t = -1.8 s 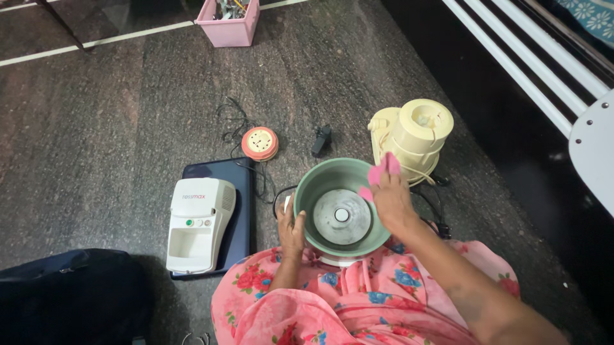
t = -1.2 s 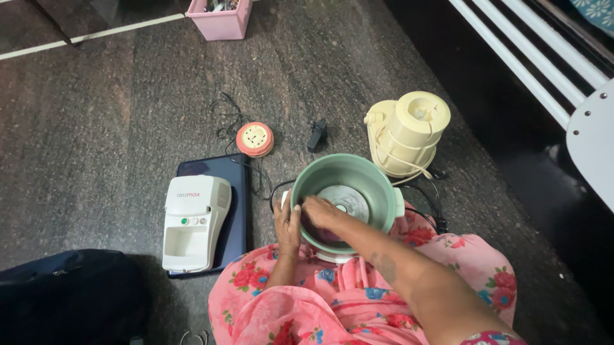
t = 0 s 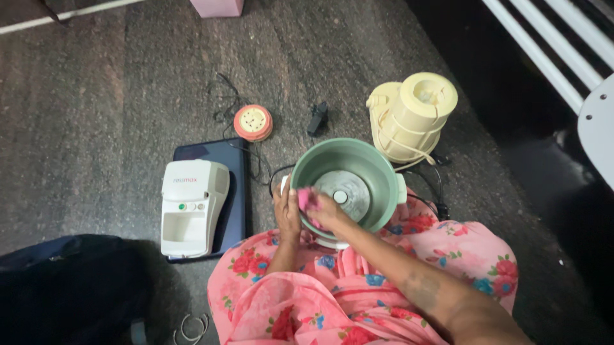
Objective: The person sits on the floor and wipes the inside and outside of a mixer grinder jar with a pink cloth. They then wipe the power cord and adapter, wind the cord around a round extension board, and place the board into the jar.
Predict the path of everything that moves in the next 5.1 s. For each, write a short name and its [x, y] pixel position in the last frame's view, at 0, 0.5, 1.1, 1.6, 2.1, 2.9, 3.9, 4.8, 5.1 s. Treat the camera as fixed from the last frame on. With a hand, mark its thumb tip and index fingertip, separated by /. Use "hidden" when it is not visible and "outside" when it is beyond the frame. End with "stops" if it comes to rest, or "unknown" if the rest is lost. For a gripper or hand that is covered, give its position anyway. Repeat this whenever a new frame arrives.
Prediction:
green and brown cooker pot: [344, 188] [341, 192] [346, 190] [349, 192] [349, 190] [338, 175] [351, 167] [361, 160] [358, 155]
pink cloth: [308, 201] [307, 162] [347, 224] [346, 229] [328, 231] [352, 213] [408, 171] [400, 157] [375, 127]
left hand: [292, 188]/[290, 172] [293, 191]/[290, 176] [296, 192]/[295, 177] [301, 191]/[298, 178] [298, 189]/[297, 169] [296, 168]/[290, 153] [349, 218]/[339, 210] [376, 160]/[360, 165] [370, 146]/[355, 156]
right hand: [305, 212]/[304, 195] [314, 159]/[306, 144] [356, 230]/[359, 230] [358, 234]/[348, 225] [332, 238]/[325, 223] [364, 216]/[351, 213] [409, 176]/[414, 155] [391, 176]/[395, 154] [374, 110]/[374, 106]

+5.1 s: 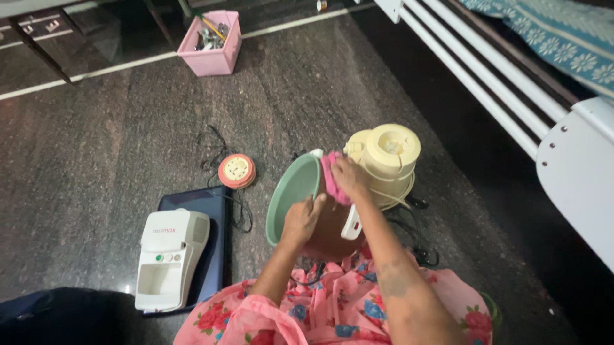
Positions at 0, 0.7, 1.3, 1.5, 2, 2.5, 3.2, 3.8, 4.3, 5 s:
green and brown cooker pot: [315, 206] [313, 197] [314, 195] [316, 197] [314, 200] [308, 196] [302, 234] [308, 232] [299, 237] [297, 244]
pink cloth: [334, 176] [329, 168] [353, 199] [362, 192] [364, 244] [359, 238] [352, 204] [315, 174] [355, 226] [387, 251]
left hand: [323, 197]/[314, 207] [319, 176]/[316, 192] [318, 170]/[314, 180] [320, 180]/[314, 187] [301, 200]/[298, 207] [291, 221]/[267, 204] [259, 229]/[251, 207] [262, 218]/[262, 200] [253, 227]/[252, 208] [264, 239]/[246, 221]
right hand: [330, 161]/[333, 157] [325, 151]/[329, 151] [355, 188]/[363, 173] [366, 178]/[369, 167] [360, 226]/[360, 220] [358, 215]/[365, 211] [350, 193]/[353, 182] [308, 178]/[299, 180] [337, 211]/[332, 213] [367, 231]/[364, 222]

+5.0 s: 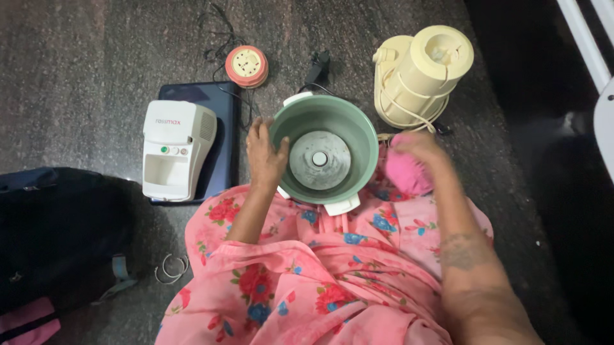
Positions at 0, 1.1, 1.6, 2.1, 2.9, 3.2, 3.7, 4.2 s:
pink cloth: [407, 170] [445, 217] [431, 229] [441, 209] [507, 208] [526, 208] [349, 129] [364, 159]
black power cord: hidden [409, 154] [390, 149] [349, 148] [336, 136] [335, 131] [330, 145] [330, 145]
left hand: [287, 139]/[271, 116] [376, 115]/[379, 113] [362, 146]/[361, 122] [347, 165]/[339, 140] [327, 116]/[331, 102] [324, 114]/[315, 98] [304, 123]/[289, 94] [291, 134]/[282, 105]
right hand: [391, 147]/[388, 137] [437, 194]/[431, 168] [425, 188]/[407, 180] [430, 171]/[419, 168] [445, 235]/[449, 226] [518, 184]/[526, 164] [333, 123]/[315, 97] [356, 135]/[355, 124]

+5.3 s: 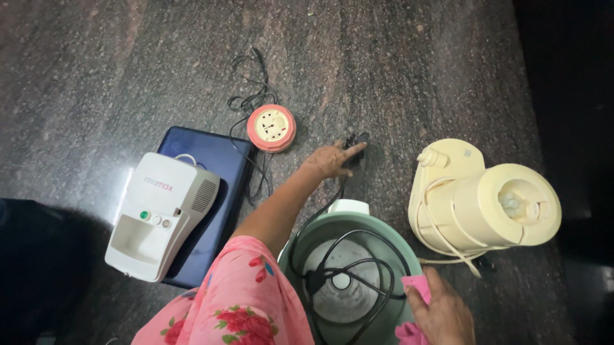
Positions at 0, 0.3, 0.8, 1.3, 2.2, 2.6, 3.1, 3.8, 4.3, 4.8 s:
green and brown cooker pot: [349, 278] [345, 286] [338, 307] stops
pink cloth: [413, 309] [411, 325] outside outside outside outside outside outside outside outside
black power adapter with cable: [354, 150] [334, 152] [314, 233] outside outside outside outside outside outside outside
left hand: [350, 174]/[365, 141] [332, 163]/[329, 130] [291, 245]/[317, 248] outside outside outside outside outside outside outside
right hand: [409, 287]/[423, 264] [407, 294]/[420, 273] outside/[535, 321] outside outside outside outside outside outside outside

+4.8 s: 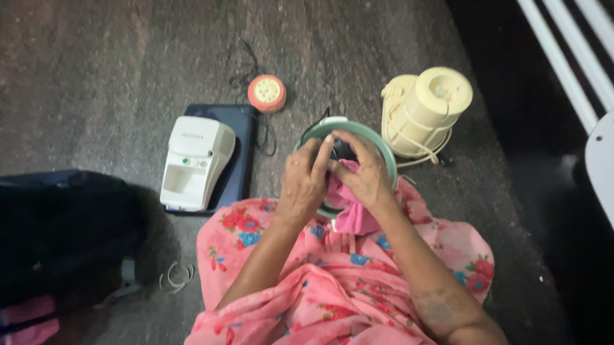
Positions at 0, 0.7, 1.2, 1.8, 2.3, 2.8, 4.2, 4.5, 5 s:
pink cloth: [349, 199] [344, 170] [349, 160] [342, 170] [336, 171] [334, 166] [375, 174] [393, 185] [406, 202]
black power adapter with cable: [340, 151] [326, 120] [320, 105] [303, 136] [305, 138] [312, 133] [340, 139] [363, 152] [374, 179]
left hand: [326, 168]/[328, 138] [315, 139]/[314, 108] [308, 100]/[308, 91] [244, 171]/[244, 168] unknown
right hand: [331, 161]/[338, 133] [343, 113]/[343, 103] [319, 101]/[337, 82] [292, 138]/[308, 113] [295, 140]/[309, 116] [304, 134]/[315, 112] [358, 152]/[363, 145] [379, 143]/[373, 130] [404, 155]/[382, 147]

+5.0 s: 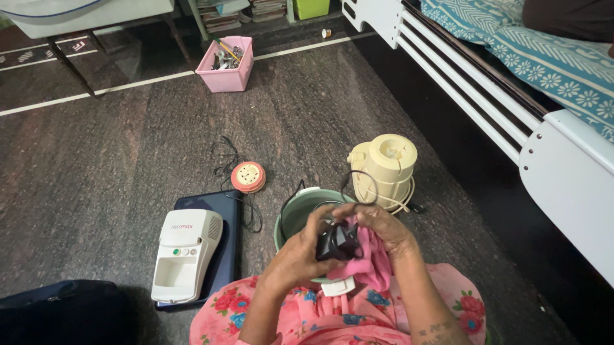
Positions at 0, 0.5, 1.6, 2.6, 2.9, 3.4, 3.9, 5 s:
pink cloth: [369, 257] [383, 225] [373, 277] [417, 273] [401, 241] [387, 261] [388, 284] [396, 240]
black power adapter with cable: [337, 241] [289, 221] [320, 259] [269, 213] [235, 219] [326, 282] [338, 271] [335, 243]
left hand: [338, 265]/[325, 203] [302, 233]/[287, 205] [320, 270]/[338, 234] [273, 209]/[263, 196] [225, 216]/[237, 189] [331, 292]/[344, 238] [333, 289]/[346, 246] [328, 257]/[342, 226]
right hand: [357, 216]/[340, 212] [412, 176]/[400, 182] [346, 249]/[332, 242] [418, 233]/[405, 232] [382, 212]/[384, 206] [357, 256]/[332, 229] [363, 261]/[340, 241] [406, 195]/[402, 192]

